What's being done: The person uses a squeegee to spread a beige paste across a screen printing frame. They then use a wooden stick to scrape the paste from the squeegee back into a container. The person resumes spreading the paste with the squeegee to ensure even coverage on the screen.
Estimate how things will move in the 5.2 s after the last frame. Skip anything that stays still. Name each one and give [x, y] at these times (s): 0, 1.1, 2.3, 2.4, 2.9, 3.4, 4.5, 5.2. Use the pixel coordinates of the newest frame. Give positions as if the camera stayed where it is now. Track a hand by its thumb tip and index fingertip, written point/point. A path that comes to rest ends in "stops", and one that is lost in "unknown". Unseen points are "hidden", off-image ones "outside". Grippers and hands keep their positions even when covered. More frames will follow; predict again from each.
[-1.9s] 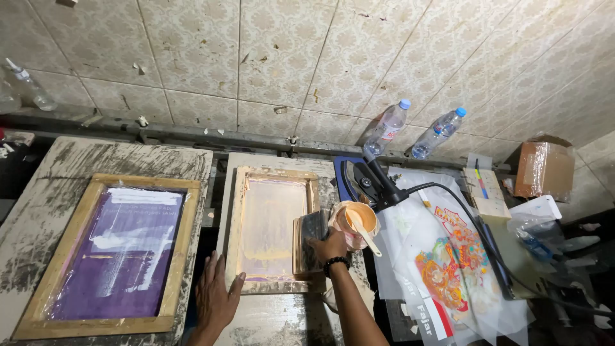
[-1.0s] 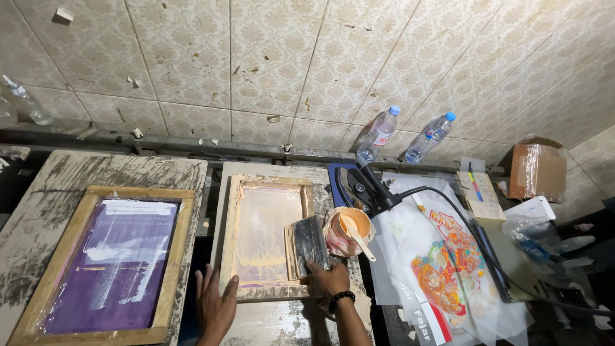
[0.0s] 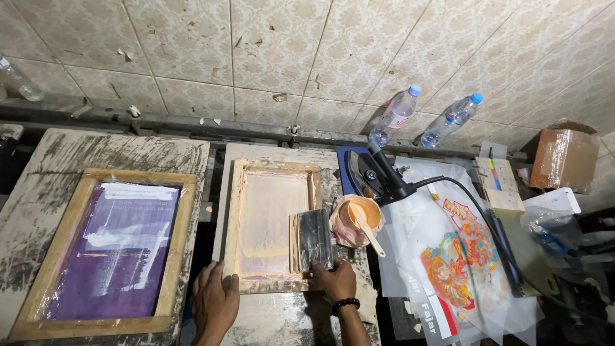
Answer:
dark-handled squeegee: [310, 241] [310, 241] [272, 196] [276, 208] [271, 184] [269, 203] [272, 212] [269, 182]
left hand: [234, 276]/[223, 263] [251, 239]/[240, 212] [247, 238]/[237, 215] [246, 238]/[238, 215] stops
right hand: [315, 261]/[335, 260] [315, 239]/[331, 237] [283, 205]/[275, 194] [283, 228]/[272, 207] [279, 184]/[280, 183] [278, 201]/[271, 198] [276, 205]/[274, 206] [278, 180]/[274, 182]

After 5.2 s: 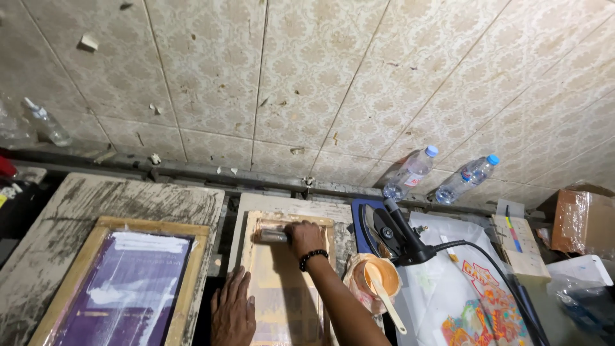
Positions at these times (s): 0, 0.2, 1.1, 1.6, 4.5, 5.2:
dark-handled squeegee: [283, 236] [282, 272] [286, 238] [287, 274] [295, 241] [292, 265]
left hand: [251, 298]/[249, 273] [253, 298]/[249, 271] [253, 303]/[250, 276] [253, 300]/[250, 272] outside [248, 301]/[244, 283]
right hand: [292, 234]/[288, 237] [287, 268]/[283, 265] [299, 235]/[293, 238] [295, 270]/[291, 270] [304, 243]/[296, 237] [300, 263]/[295, 260]

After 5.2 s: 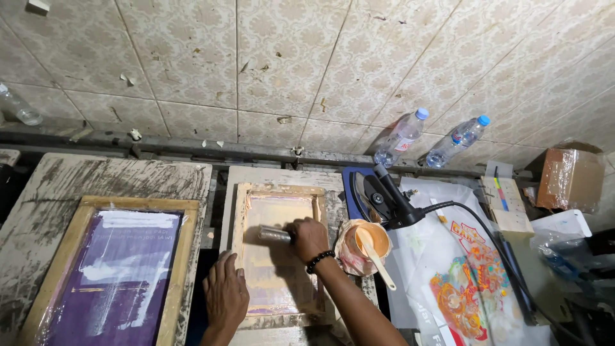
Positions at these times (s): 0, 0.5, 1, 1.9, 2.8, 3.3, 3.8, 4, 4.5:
dark-handled squeegee: [283, 235] [279, 245] [286, 211] [276, 272] [282, 230] [277, 261] [273, 249] [279, 250] [276, 244]
right hand: [291, 233]/[285, 231] [286, 237]/[281, 237] [295, 208]/[295, 205] [286, 273]/[284, 271] [289, 226]/[284, 224] [286, 251]/[284, 252] [279, 245]/[275, 238] [287, 241]/[282, 242] [284, 238]/[285, 239]

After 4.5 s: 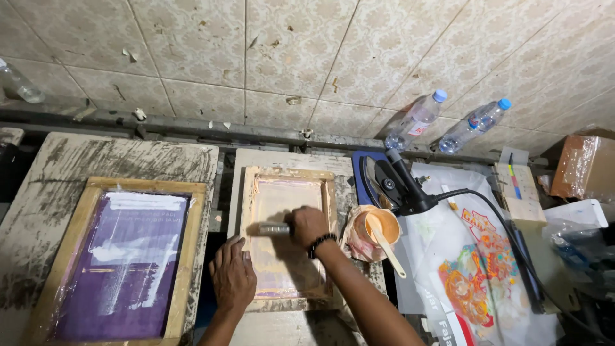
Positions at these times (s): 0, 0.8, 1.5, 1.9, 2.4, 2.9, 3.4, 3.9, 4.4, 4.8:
dark-handled squeegee: [283, 229] [289, 233] [279, 246] [291, 225] [291, 229] [281, 224] [298, 242] [325, 251] stops
left hand: [244, 253]/[245, 241] [244, 255]/[246, 244] [244, 258]/[246, 243] [244, 255]/[246, 242] [245, 255]/[245, 241] [244, 256]/[244, 241] [241, 256]/[245, 243] [247, 260]/[241, 243] [250, 272]/[232, 249] [249, 288]/[230, 266]
right hand: [290, 223]/[291, 224] [298, 226]/[291, 225] [290, 240]/[289, 242] [300, 221]/[296, 221] [295, 218]/[292, 218] [287, 215]/[290, 222] [302, 253]/[302, 246] [320, 250]/[351, 229] [323, 260]/[344, 247] [324, 274]/[345, 269]

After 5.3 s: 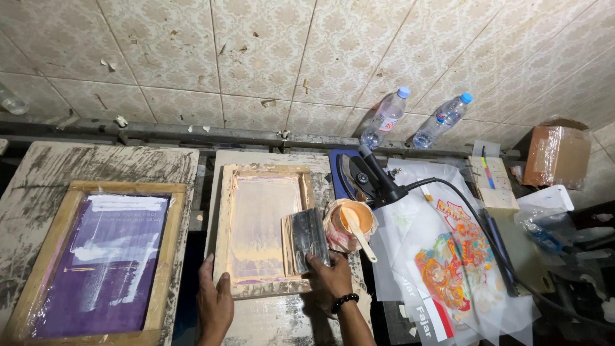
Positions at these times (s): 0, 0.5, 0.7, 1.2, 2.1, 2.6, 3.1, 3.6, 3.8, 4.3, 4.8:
dark-handled squeegee: [306, 241] [310, 219] [304, 236] [301, 248] [296, 200] [264, 197] [264, 233] [267, 199] [261, 232] [264, 226] [264, 197]
wooden screen frame with beige paste: [266, 229] [267, 215] [266, 225] [267, 230] [266, 229] [268, 227] stops
left hand: [224, 273]/[209, 255] [218, 249]/[214, 228] [220, 271]/[216, 245] [218, 282]/[205, 261] [230, 245]/[223, 230] [228, 244]/[220, 229] [228, 244]/[221, 229] [227, 243]/[220, 229] stops
right hand: [308, 255]/[324, 251] [313, 230]/[320, 241] [308, 251]/[322, 246] [305, 264]/[324, 255] [299, 205]/[311, 197] [282, 202]/[269, 192] [274, 237]/[264, 222] [279, 197]/[272, 195] [266, 227]/[267, 224] [266, 232]/[265, 217] [275, 194]/[269, 190]

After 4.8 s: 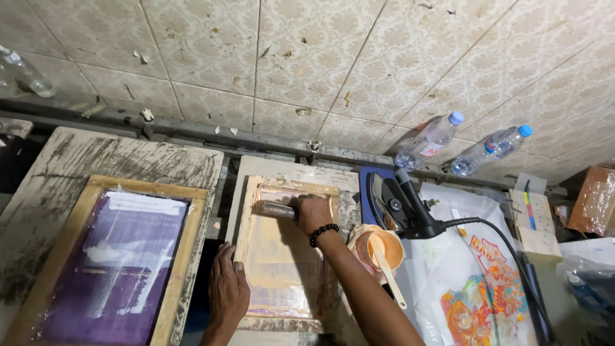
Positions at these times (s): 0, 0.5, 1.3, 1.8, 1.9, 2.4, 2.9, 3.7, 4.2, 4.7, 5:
dark-handled squeegee: [284, 211] [281, 237] [281, 212] [274, 280] [279, 275] [279, 253] [290, 214] [293, 254] [286, 278] [283, 246] [288, 212]
right hand: [296, 209]/[290, 204] [291, 231]/[285, 229] [292, 209]/[288, 209] [283, 272]/[284, 272] [290, 268]/[292, 268] [287, 252]/[281, 242] [305, 215]/[298, 212] [301, 264]/[298, 249] [291, 290]/[280, 260] [290, 254]/[282, 230] [294, 218]/[289, 199]

